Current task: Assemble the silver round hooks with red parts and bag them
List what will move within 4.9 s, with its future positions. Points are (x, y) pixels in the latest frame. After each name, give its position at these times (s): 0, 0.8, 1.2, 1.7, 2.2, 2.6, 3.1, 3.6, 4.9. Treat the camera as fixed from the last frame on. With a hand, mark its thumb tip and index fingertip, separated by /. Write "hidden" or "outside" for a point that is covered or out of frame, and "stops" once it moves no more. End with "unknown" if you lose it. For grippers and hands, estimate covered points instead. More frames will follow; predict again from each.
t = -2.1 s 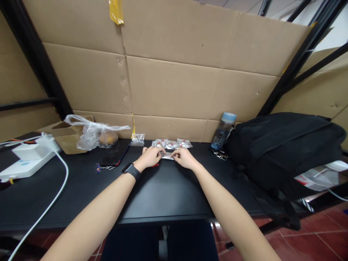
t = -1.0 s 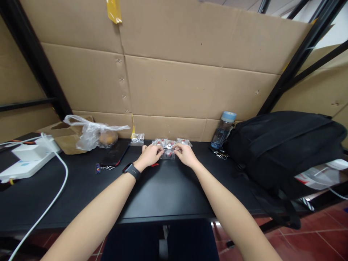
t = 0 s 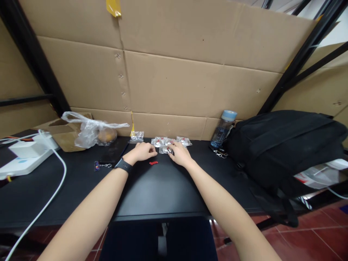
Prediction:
silver round hook base: hidden (183, 157) (183, 155) (182, 153) (170, 147) stops
small red hook part: (154, 163) (158, 156) (160, 150) (160, 148) (165, 146) stops
left hand: (157, 154)/(154, 156) (160, 160)/(158, 158) (161, 151)/(161, 153) (160, 149)/(160, 151) (165, 147)/(165, 147) (166, 148)/(165, 148) (166, 148)/(166, 149) (166, 148)/(166, 148) (165, 145)/(166, 146)
right hand: (170, 153)/(168, 147) (184, 163)/(182, 157) (184, 161)/(181, 153) (183, 159)/(180, 150) (167, 154)/(170, 144) stops

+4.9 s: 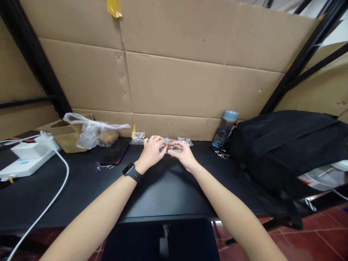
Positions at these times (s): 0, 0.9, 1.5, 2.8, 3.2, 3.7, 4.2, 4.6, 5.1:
small red hook part: (167, 146) (167, 146) (167, 147) (171, 144) (171, 145) (171, 146) (171, 147) (169, 148) (170, 153)
left hand: (167, 146)/(167, 147) (169, 147)/(169, 147) (168, 147)/(169, 147) (169, 147)/(170, 146) (170, 146)/(171, 146) (171, 148)/(171, 148) (171, 154)/(171, 147) (173, 154)/(172, 144) (169, 162)/(169, 153)
right hand: (169, 152)/(171, 146) (170, 152)/(172, 144) (170, 152)/(172, 145) (172, 145)/(171, 144) (173, 146)/(172, 146) (173, 147)/(172, 150) (173, 147)/(173, 150) (173, 148)/(173, 151) (174, 151)/(174, 153)

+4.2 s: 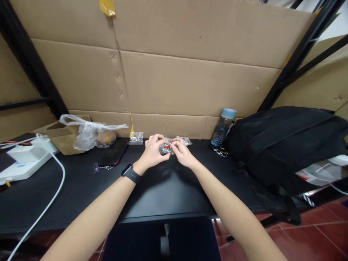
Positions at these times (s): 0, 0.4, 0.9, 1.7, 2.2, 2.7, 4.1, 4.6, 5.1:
silver round hook base: (165, 149) (165, 148) (164, 151) (170, 164) stops
silver round hook base: hidden hidden hidden hidden (184, 153) (184, 156) (179, 145) (173, 145) (169, 147)
small red hook part: (169, 146) (167, 148) (168, 152) (173, 162) stops
small red hook part: hidden hidden hidden (157, 160) (157, 160) (157, 160) (162, 144) (166, 144) (167, 146)
small clear plastic bag: (136, 137) (136, 137) (136, 137) (137, 138) (159, 139) (159, 147) (166, 150) (167, 152) (167, 154)
left hand: (169, 153)/(169, 146) (171, 153)/(170, 143) (168, 161)/(167, 152) (137, 145)/(137, 146) (160, 143)/(161, 144) (161, 154)/(156, 155) (163, 144)/(165, 144) (167, 145)/(169, 145) (166, 147)/(169, 147)
right hand: (171, 146)/(171, 149) (171, 147)/(171, 150) (172, 151)/(172, 152) (175, 158)/(173, 159) (182, 157)/(181, 153) (183, 162)/(180, 156) (174, 150)/(175, 143) (169, 151)/(171, 142) (169, 151)/(170, 146)

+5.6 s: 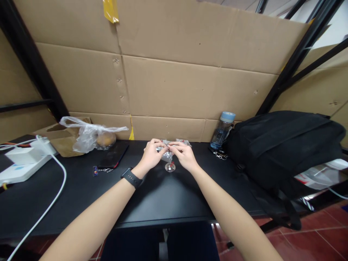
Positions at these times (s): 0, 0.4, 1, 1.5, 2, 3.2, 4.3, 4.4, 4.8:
silver round hook base: (165, 149) (166, 150) (171, 153) (175, 153) (178, 152) (185, 165) hidden hidden hidden
small red hook part: (168, 146) (170, 147) hidden hidden (180, 150) (186, 162) hidden hidden hidden
left hand: (167, 147)/(167, 149) (169, 149)/(169, 150) (171, 156)/(173, 152) (170, 157)/(175, 153) (169, 153)/(173, 146) (172, 169)/(176, 168) (168, 154)/(170, 154) (166, 148)/(167, 149) (166, 146)/(168, 148)
right hand: (169, 149)/(167, 149) (170, 151)/(170, 152) (175, 153)/(174, 155) (176, 154)/(174, 155) (182, 150)/(181, 151) (188, 165)/(183, 163) (182, 156)/(182, 157) (184, 143)/(183, 145) (171, 148)/(172, 149)

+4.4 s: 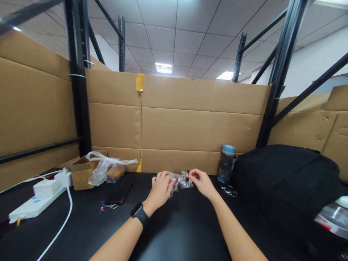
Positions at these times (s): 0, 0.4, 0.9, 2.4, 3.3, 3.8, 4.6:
small clear plastic bag: (173, 186) (171, 186) (171, 187) (179, 197) (180, 200) (178, 189) (177, 192)
left hand: (172, 182)/(173, 182) (173, 180)/(173, 182) (173, 185)/(174, 185) (176, 212)/(186, 207) (168, 205)/(180, 199) (172, 192)/(172, 193) (173, 199)/(175, 194)
right hand: (189, 177)/(189, 179) (177, 182)/(178, 183) (173, 192)/(174, 179) (184, 204)/(183, 199) (180, 192)/(180, 186) (183, 196)/(184, 195) (182, 200)/(178, 192)

